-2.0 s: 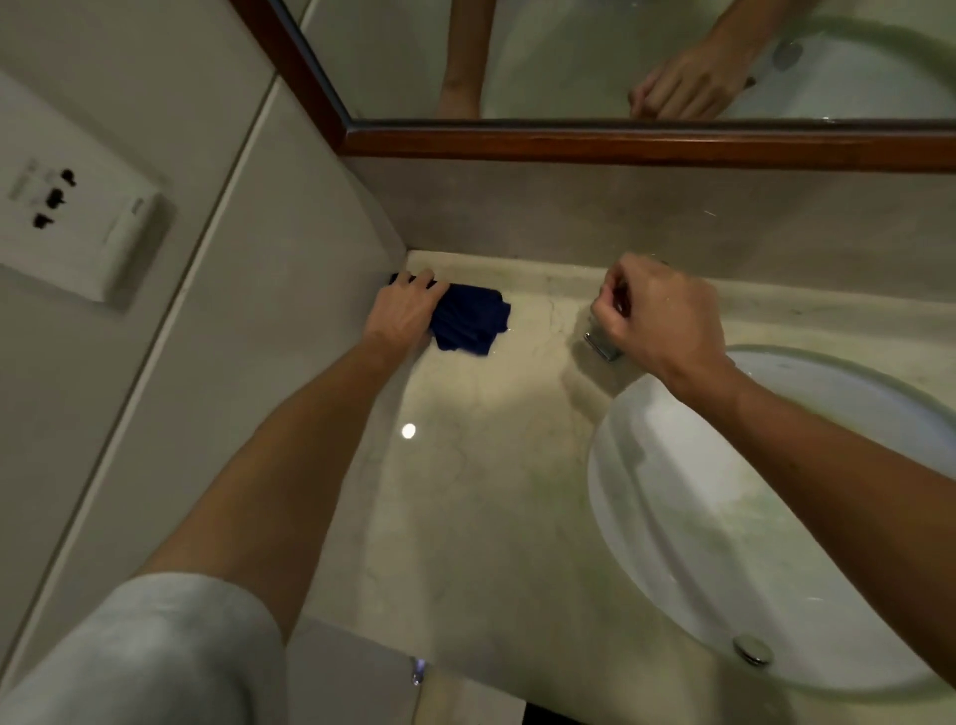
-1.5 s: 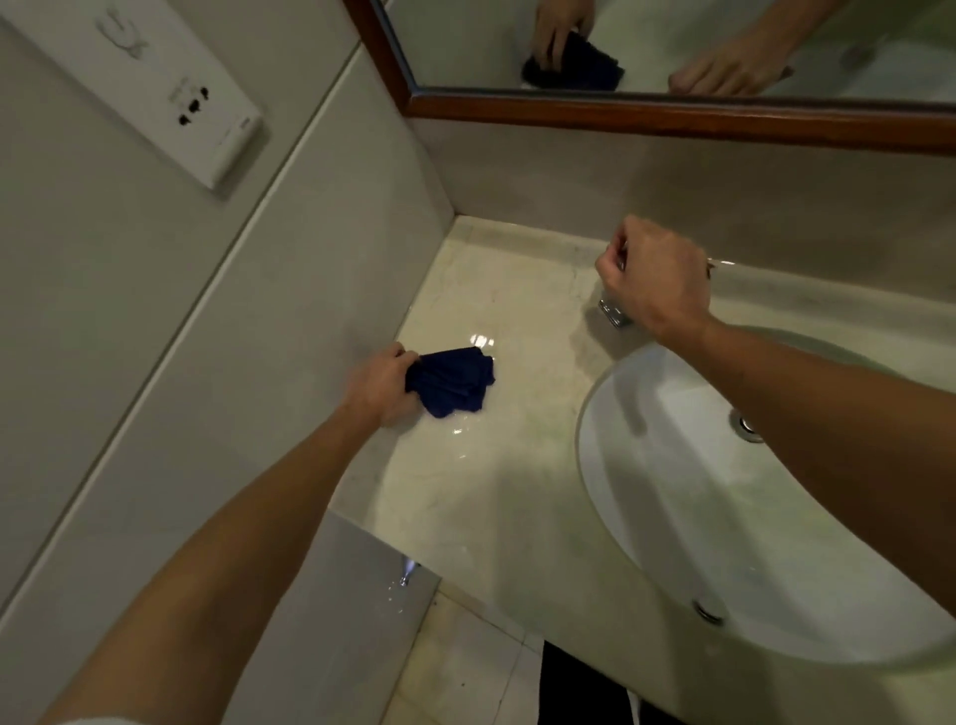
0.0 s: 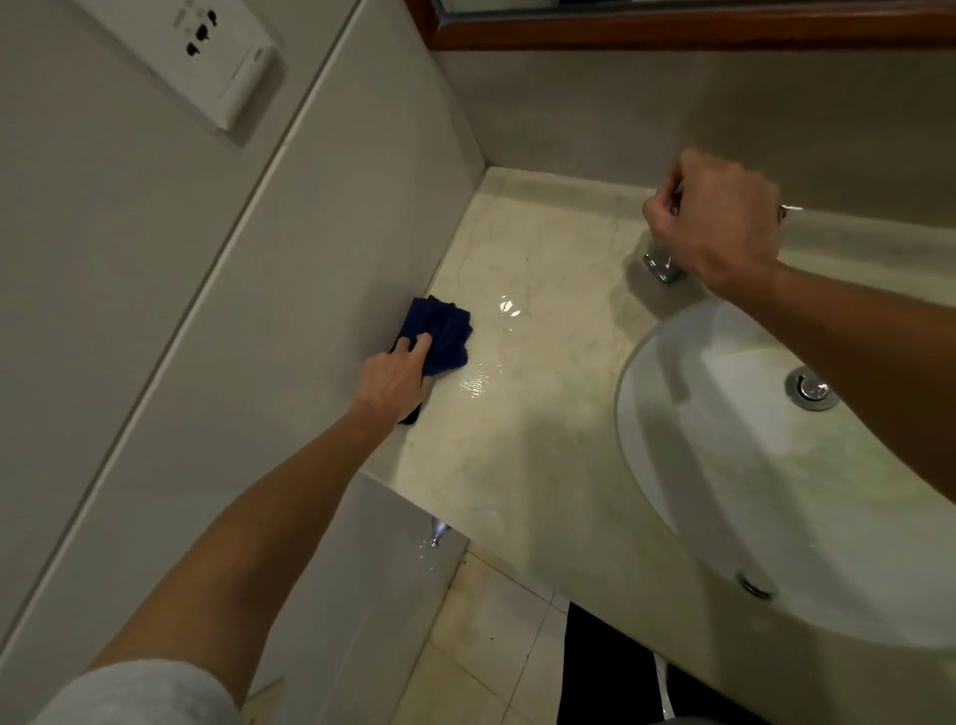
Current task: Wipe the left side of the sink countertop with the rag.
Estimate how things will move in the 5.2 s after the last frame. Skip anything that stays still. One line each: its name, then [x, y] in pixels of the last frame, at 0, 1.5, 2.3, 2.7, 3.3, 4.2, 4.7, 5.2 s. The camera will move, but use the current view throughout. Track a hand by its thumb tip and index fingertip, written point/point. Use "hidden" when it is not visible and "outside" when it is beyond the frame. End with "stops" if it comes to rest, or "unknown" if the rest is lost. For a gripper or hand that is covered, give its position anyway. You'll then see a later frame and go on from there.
dark blue rag: [433, 341] [426, 386] [700, 550] [461, 440] [568, 331] [512, 209] [623, 281] [617, 335]
left hand: [427, 369]/[417, 340] [417, 414]/[409, 400] [721, 612]/[688, 549] [452, 459]/[450, 453] [560, 371]/[553, 334] [489, 214]/[489, 198] [599, 319]/[614, 285] [578, 340]/[600, 319]

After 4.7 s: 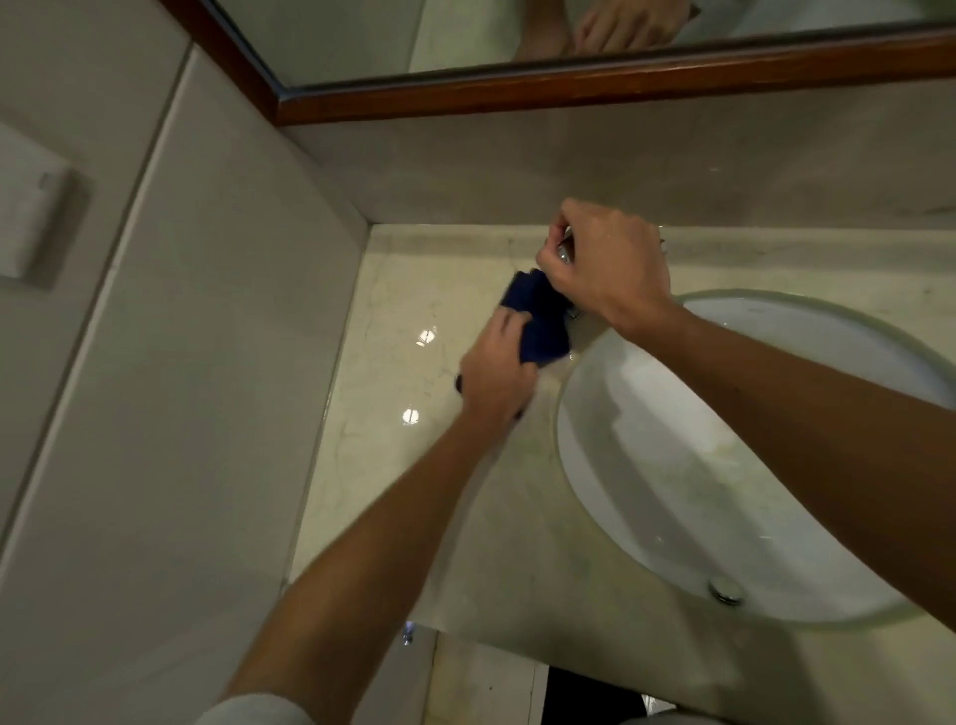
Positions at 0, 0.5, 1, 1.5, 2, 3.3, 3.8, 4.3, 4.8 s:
dark blue rag: [533, 323] [542, 390] [463, 338] [447, 381] [438, 357] [411, 209] [422, 259] [517, 240] [423, 244]
left hand: [520, 365]/[526, 327] [505, 404]/[521, 375] [455, 383]/[455, 340] [445, 357]/[453, 352] [460, 392]/[425, 343] [393, 261]/[397, 224] [393, 286]/[395, 256] [503, 269]/[500, 245] [397, 269]/[392, 245]

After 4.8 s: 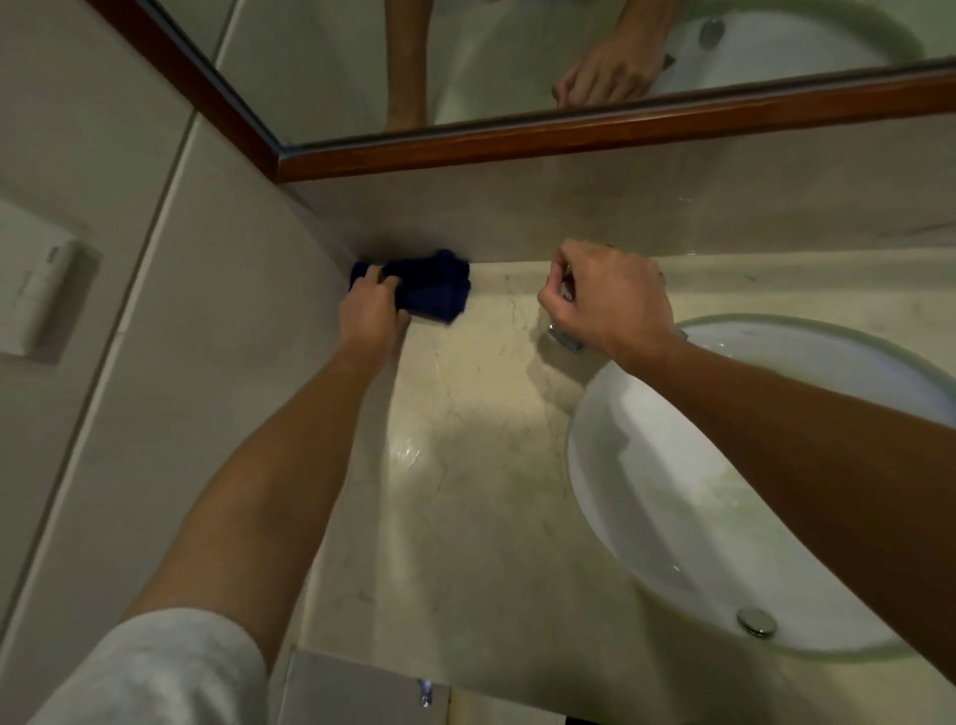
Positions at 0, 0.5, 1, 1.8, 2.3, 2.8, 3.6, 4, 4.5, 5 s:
dark blue rag: [421, 286] [392, 390] [402, 562] [619, 618] [372, 535] [639, 461] [405, 369] [528, 385] [443, 383] [492, 289]
left hand: [397, 311]/[391, 288] [377, 430]/[366, 405] [425, 592]/[405, 612] [604, 616]/[605, 618] [380, 529]/[370, 554] [648, 461]/[634, 483] [425, 364]/[416, 382] [559, 403]/[540, 403] [442, 370]/[439, 376] [508, 289]/[493, 280]

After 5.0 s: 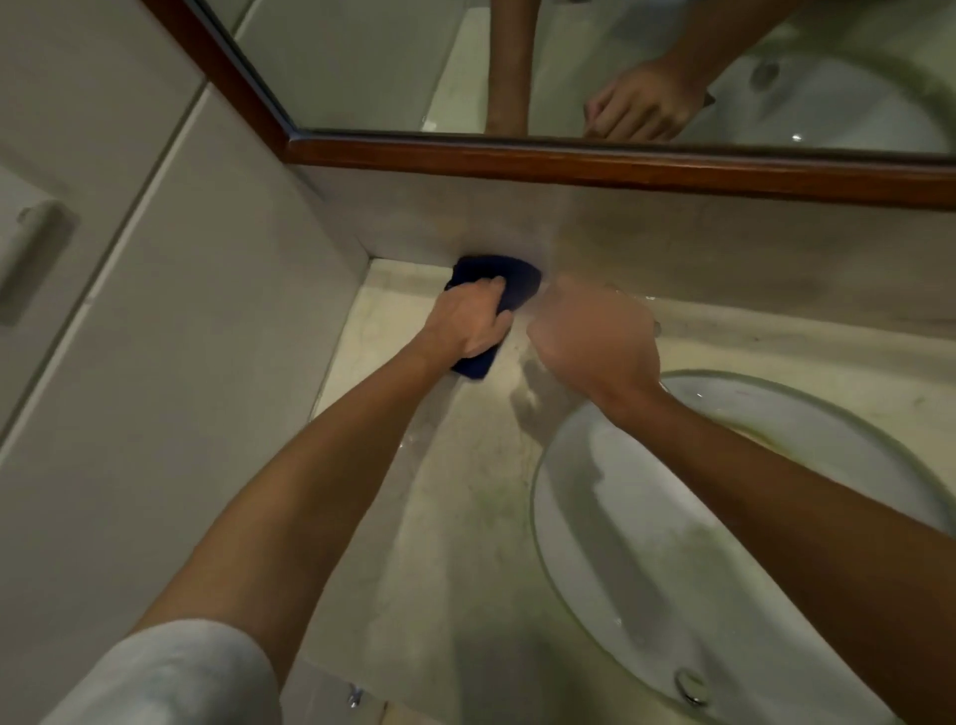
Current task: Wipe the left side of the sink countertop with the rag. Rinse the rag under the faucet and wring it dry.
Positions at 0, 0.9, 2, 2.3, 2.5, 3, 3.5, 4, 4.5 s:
dark blue rag: [490, 302] [580, 508] [632, 437] [626, 436] [629, 432] [633, 437] [623, 453] [620, 428] [652, 457]
left hand: [505, 305]/[493, 292] [566, 500]/[571, 491] [664, 458]/[637, 434] [648, 459]/[618, 435] [653, 453]/[611, 413] [664, 470]/[617, 407] [659, 461]/[642, 433] [654, 424]/[627, 407] [689, 455]/[662, 435]
right hand: [545, 310]/[557, 315] [639, 293]/[629, 299] [632, 325]/[627, 308] [646, 315]/[646, 337] [717, 367]/[693, 377] [627, 387]/[600, 409] [636, 389]/[619, 403] [685, 308]/[666, 277] [680, 366]/[665, 369]

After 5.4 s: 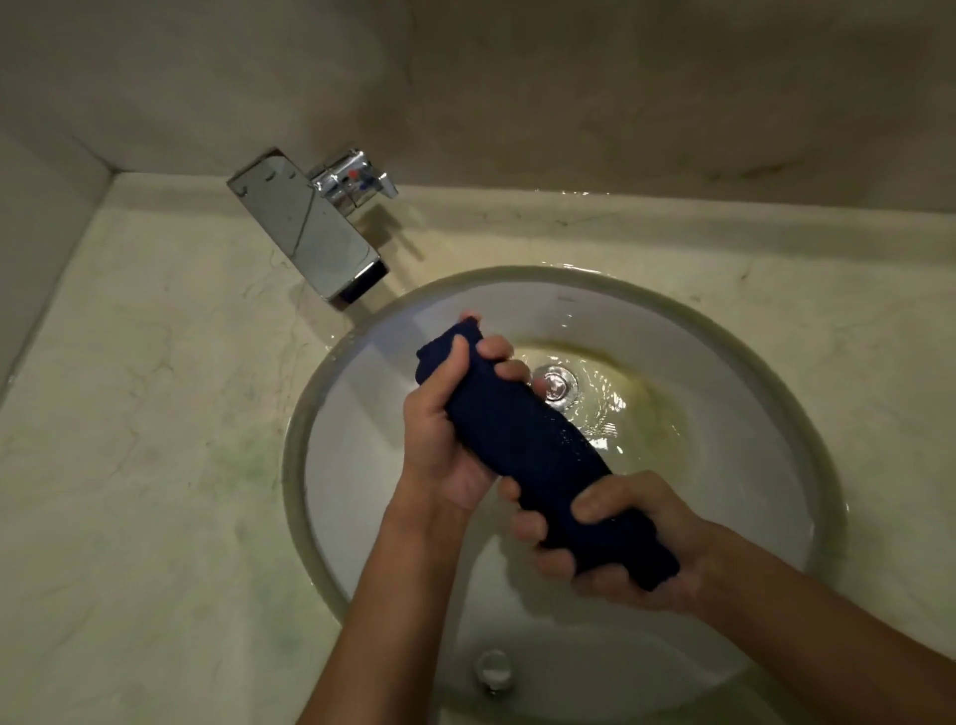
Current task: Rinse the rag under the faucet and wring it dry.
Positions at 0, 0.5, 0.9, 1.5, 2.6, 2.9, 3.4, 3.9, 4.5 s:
dark blue rag: [538, 451] [557, 471] [556, 499] [556, 519] [472, 510] [428, 502] [420, 466] [295, 461] [468, 488]
left hand: [485, 336]/[492, 330] [557, 400]/[547, 413] [543, 418]/[539, 431] [456, 326]/[550, 344] [495, 435]/[503, 441] [479, 349]/[473, 404] [382, 381]/[451, 367] [348, 262]/[337, 270] [485, 408]/[479, 421]
right hand: [560, 518]/[505, 503] [540, 499]/[562, 519] [555, 548]/[575, 543] [553, 578]/[431, 591] [417, 541]/[456, 546] [346, 566]/[385, 559] [393, 601]/[388, 545] [110, 709]/[282, 541] [425, 542]/[447, 534]

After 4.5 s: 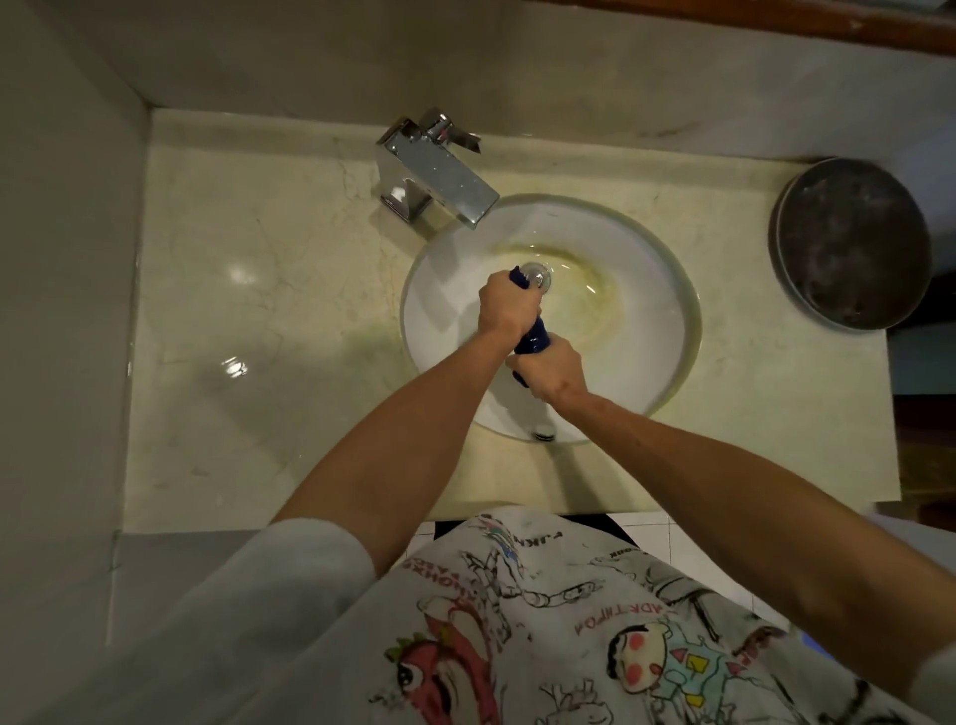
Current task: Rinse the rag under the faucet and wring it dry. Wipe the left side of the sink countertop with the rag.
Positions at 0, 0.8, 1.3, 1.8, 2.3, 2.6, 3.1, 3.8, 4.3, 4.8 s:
dark blue rag: [530, 332] [565, 268] [540, 288] [545, 294] [576, 274] [571, 305] [552, 305] [281, 253] [249, 181] [220, 182]
left hand: [532, 286]/[530, 294] [562, 264]/[559, 290] [548, 258]/[555, 274] [517, 294]/[505, 286] [608, 296]/[595, 243] [570, 258]/[569, 285] [485, 237]/[496, 256] [212, 167]/[215, 193] [282, 167]/[223, 149] [242, 122]/[159, 122]
right hand: [511, 364]/[521, 358] [585, 318]/[609, 258] [534, 345]/[565, 282] [581, 290]/[572, 268] [595, 253]/[584, 236] [619, 272]/[599, 250] [602, 293]/[593, 266] [327, 219]/[332, 193] [378, 142]/[382, 127] [386, 147]/[383, 143]

